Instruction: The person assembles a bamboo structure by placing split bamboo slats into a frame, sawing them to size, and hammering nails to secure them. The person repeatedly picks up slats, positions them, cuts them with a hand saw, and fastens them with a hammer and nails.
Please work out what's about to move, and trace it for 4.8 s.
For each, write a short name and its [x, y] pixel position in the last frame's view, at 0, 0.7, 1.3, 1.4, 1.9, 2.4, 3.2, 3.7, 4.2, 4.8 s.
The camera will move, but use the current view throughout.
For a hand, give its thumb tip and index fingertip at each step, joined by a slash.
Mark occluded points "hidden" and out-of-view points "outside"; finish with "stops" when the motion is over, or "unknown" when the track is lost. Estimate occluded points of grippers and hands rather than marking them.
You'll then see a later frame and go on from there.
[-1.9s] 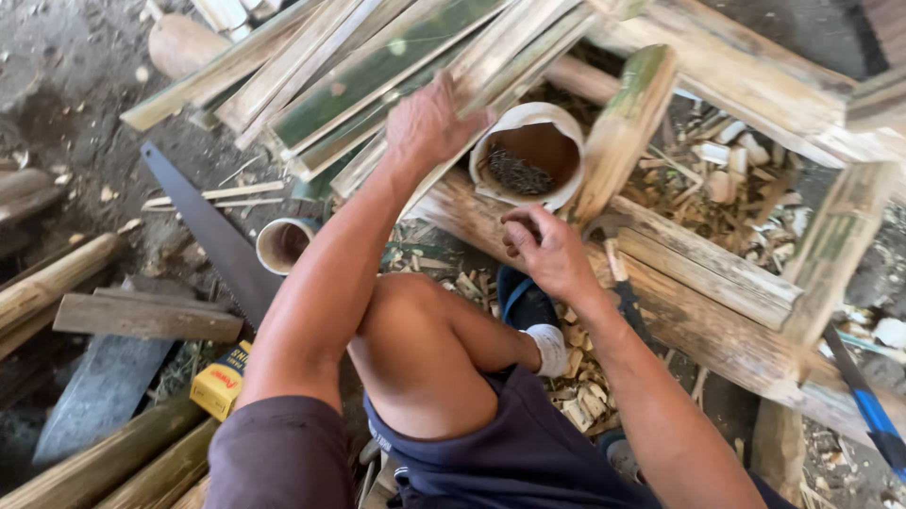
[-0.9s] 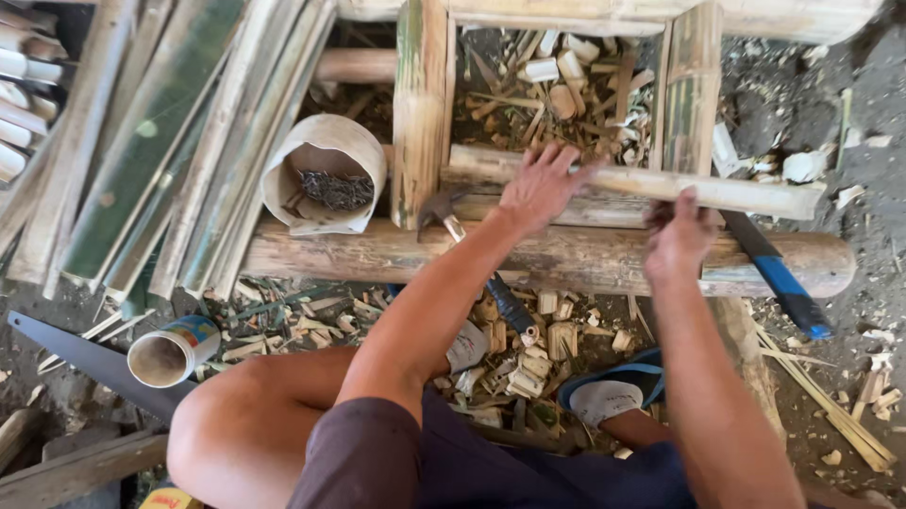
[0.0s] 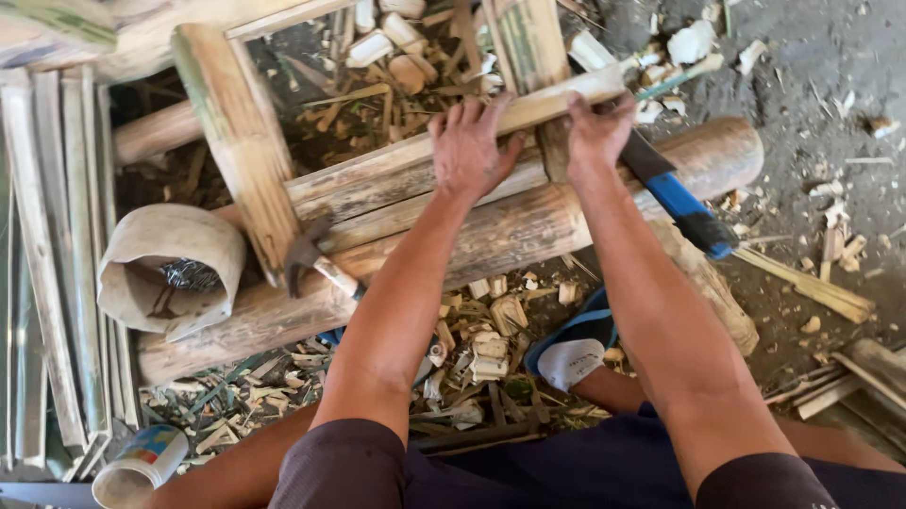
blue-handled machete: [660, 181] [654, 151] [645, 178] [638, 178] [630, 173] [646, 176] [630, 163] [626, 180] [617, 172] [611, 173]
split bamboo slat: [460, 137] [454, 146] [501, 193] [502, 206] [507, 214] [576, 240] [577, 235] [580, 262] [570, 257] [553, 265]
left hand: [522, 142]/[508, 97] [525, 141]/[500, 112] [610, 214]/[590, 176] [620, 225]/[599, 180] [608, 229]/[584, 180] [573, 272]/[557, 275] [584, 277]/[558, 289] [585, 288]/[569, 280] [576, 292]/[563, 283] [567, 302]/[550, 303]
right hand: [571, 98]/[613, 83] [664, 218]/[680, 209] [643, 283]/[672, 253] [635, 281]/[663, 255] [630, 275]/[650, 263] [649, 254]/[674, 247] [638, 245]/[663, 236] [648, 262]/[675, 253] [638, 262]/[662, 255] [635, 265]/[664, 252]

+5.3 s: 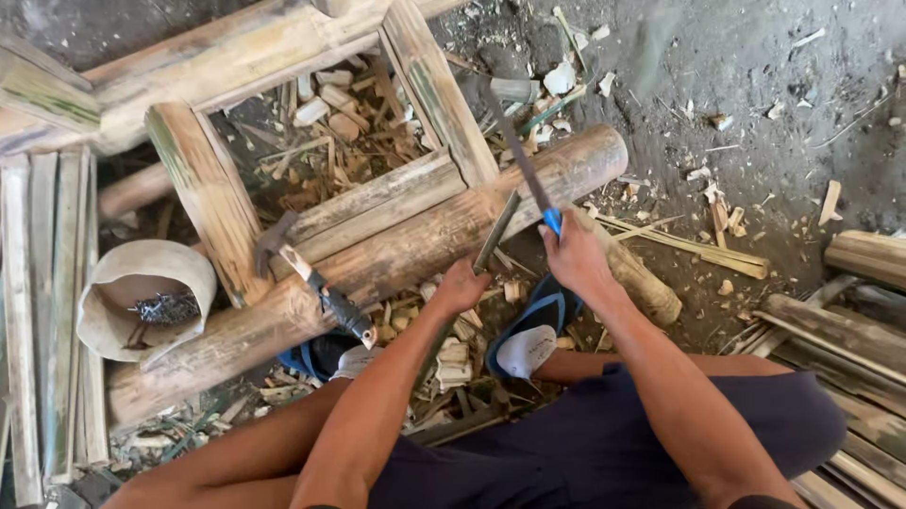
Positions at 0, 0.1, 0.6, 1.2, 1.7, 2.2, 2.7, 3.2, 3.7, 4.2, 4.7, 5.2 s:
claw hammer: [313, 281] [313, 281] [313, 281] [308, 280] [366, 243] [445, 192] [362, 228] [271, 289] [298, 267] [418, 157] [424, 143] [426, 150]
blue-handled machete: [525, 167] [538, 144] [509, 147] [515, 164] stops
split bamboo slat: [471, 276] [476, 262] [423, 167] [339, 183] [354, 183] [358, 181] [323, 182] [330, 192] [330, 192] [332, 183] [342, 195] [343, 196]
left hand: [492, 273]/[489, 254] [491, 269]/[479, 243] [413, 168]/[429, 184] [342, 174]/[362, 152] [359, 164]/[372, 152] [361, 168]/[363, 157] [270, 210]/[263, 199] [183, 306]/[188, 310] [120, 299]/[109, 300] [372, 144]/[367, 134] [415, 141]/[414, 138] [417, 141]/[416, 139]
right hand: [543, 228]/[560, 212] [553, 216]/[569, 208] [522, 186]/[528, 156] [316, 281]/[320, 246] [393, 249]/[391, 242] [451, 204]/[457, 210] [384, 237]/[398, 232] [298, 290]/[316, 279] [320, 267]/[333, 272] [443, 190]/[448, 170] [458, 184]/[458, 169] [458, 184]/[463, 177]

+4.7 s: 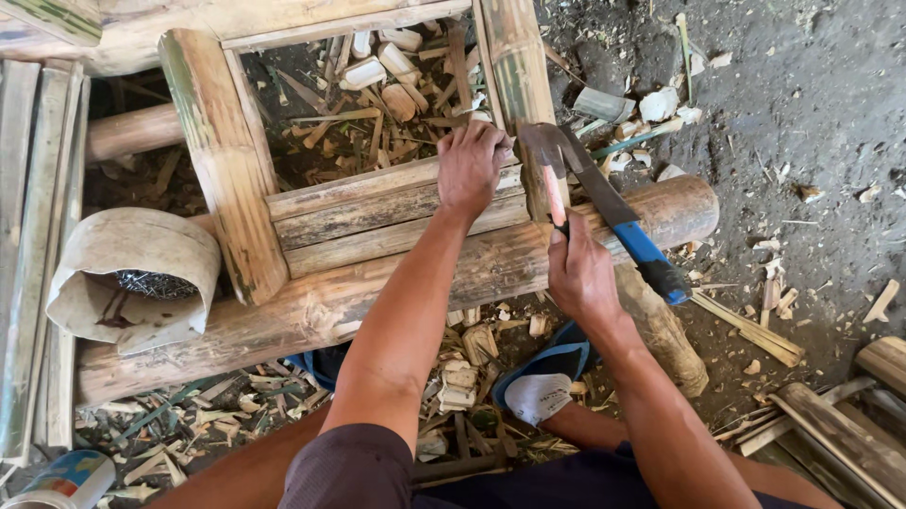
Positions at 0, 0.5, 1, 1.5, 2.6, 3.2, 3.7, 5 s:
claw hammer: [553, 195] [542, 193] [577, 187] [578, 204] [435, 229] [351, 266] [350, 266] [307, 228]
split bamboo slat: [392, 180] [390, 178] [390, 173] [389, 179] [420, 171] [420, 171] [420, 172] [405, 166]
left hand: [505, 151]/[503, 146] [503, 147]/[501, 143] [456, 152]/[445, 149] [457, 156]/[446, 159] [307, 229]/[295, 216] [200, 279]/[209, 289] [246, 239]/[228, 223] [251, 210]/[240, 188]
right hand: [556, 234]/[561, 215] [549, 226]/[555, 218] [575, 237]/[579, 228] [557, 227]/[563, 213] [443, 257]/[456, 251] [363, 295]/[378, 293] [358, 293]/[371, 293] [337, 271]/[308, 215]

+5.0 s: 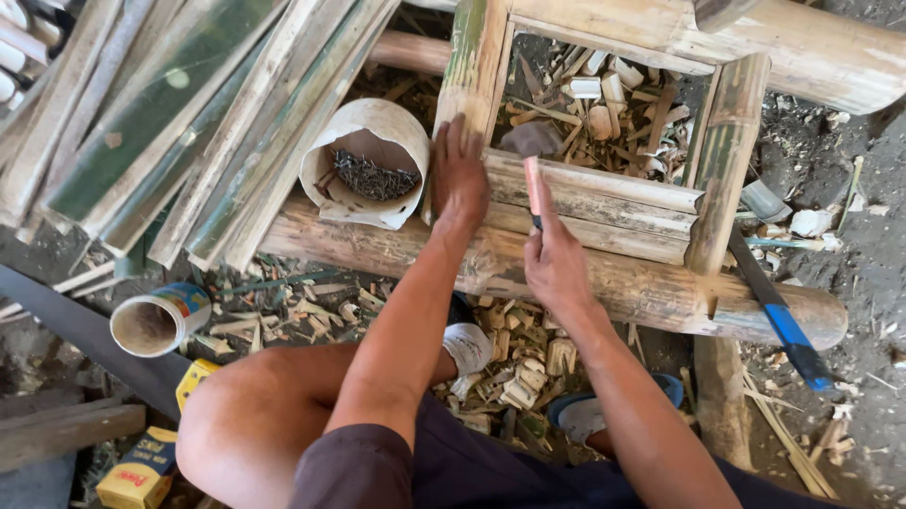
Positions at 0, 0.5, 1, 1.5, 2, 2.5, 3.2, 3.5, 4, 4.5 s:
claw hammer: [534, 187] [520, 186] [539, 169] [525, 174] [533, 167] [536, 255] [525, 258] stops
split bamboo slat: hidden hidden hidden hidden hidden [195, 160] [195, 160] [195, 160] [223, 144] [234, 123]
left hand: [484, 151]/[484, 130] [535, 229]/[543, 173] [532, 219]/[540, 174] [524, 223]/[548, 172] [540, 218]/[541, 177] [470, 184]/[476, 171] [264, 146]/[253, 129] [249, 141]/[212, 114] [230, 138]/[218, 130] [224, 141]/[211, 128]
right hand: [531, 232]/[545, 177] [533, 227]/[542, 174] [545, 221]/[551, 168] [534, 217]/[543, 162] [548, 221]/[547, 179] [547, 268]/[556, 263] [309, 247]/[308, 235] [303, 238]/[301, 230] [304, 234]/[301, 227] [318, 237]/[315, 230]

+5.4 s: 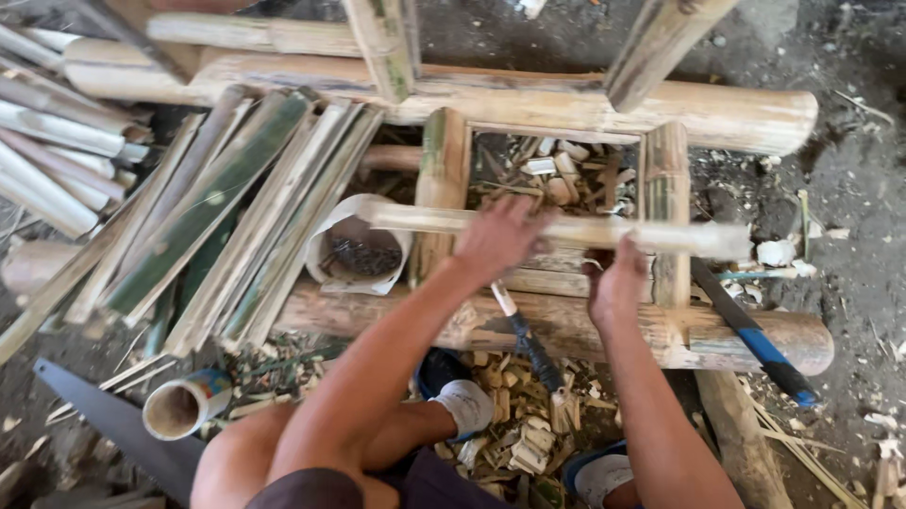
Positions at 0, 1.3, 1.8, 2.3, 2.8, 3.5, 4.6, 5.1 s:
blue-handled machete: [740, 324] [740, 324] [738, 303] [768, 304] [729, 307] [732, 309] [771, 294] [708, 350]
split bamboo slat: [555, 229] [589, 223] [585, 222] [608, 248] [626, 311] [629, 328] [683, 356] [641, 372]
left hand: [550, 243]/[555, 206] [635, 242]/[626, 212] [634, 239]/[626, 210] [663, 274]/[665, 249] [694, 338]/[687, 307] [640, 344]/[617, 327] [672, 382]/[659, 373] [651, 387]/[636, 391]
right hand: [630, 235]/[618, 237] [707, 255]/[696, 272] [726, 356]/[748, 345] [728, 377]/[754, 362] [703, 390]/[726, 376] [716, 383]/[734, 385] [739, 376]/[762, 372] [716, 383]/[735, 382]

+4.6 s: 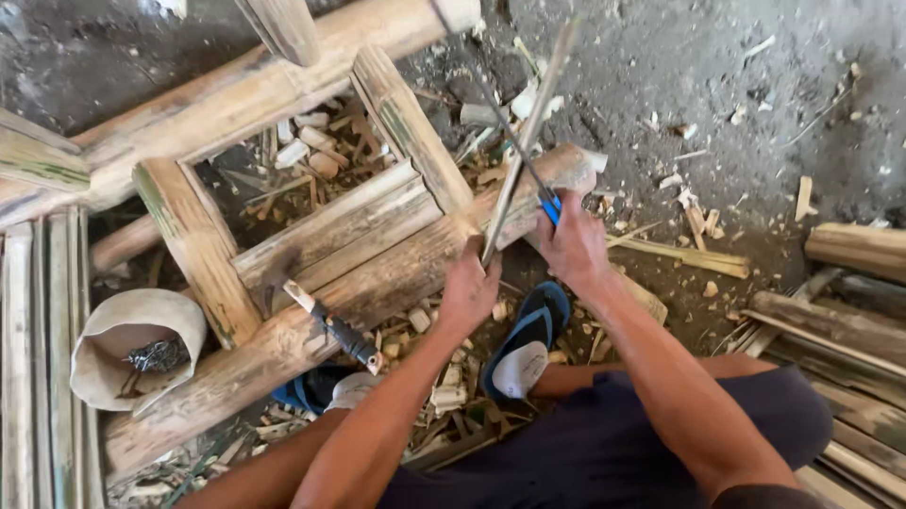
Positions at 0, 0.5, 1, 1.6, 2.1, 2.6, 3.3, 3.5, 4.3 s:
blue-handled machete: [517, 146] [514, 219] [503, 177] [484, 169] [492, 182] stops
split bamboo slat: [491, 240] [480, 274] [469, 292] [332, 213] [314, 198] [316, 200] [294, 207] [295, 211] [329, 184]
left hand: [494, 268]/[487, 266] [492, 280]/[486, 291] [498, 293]/[495, 292] [385, 197]/[369, 167] [340, 181]/[332, 163] [340, 186]/[337, 167] [150, 326]/[147, 326] [111, 351]/[116, 353] [316, 184]/[316, 159]
right hand: [534, 226]/[550, 209] [525, 243]/[539, 231] [532, 248]/[549, 240] [490, 217]/[490, 190] [353, 218]/[350, 211] [353, 213]/[353, 210] [280, 248]/[269, 238] [271, 237]/[260, 219] [357, 169]/[365, 163]

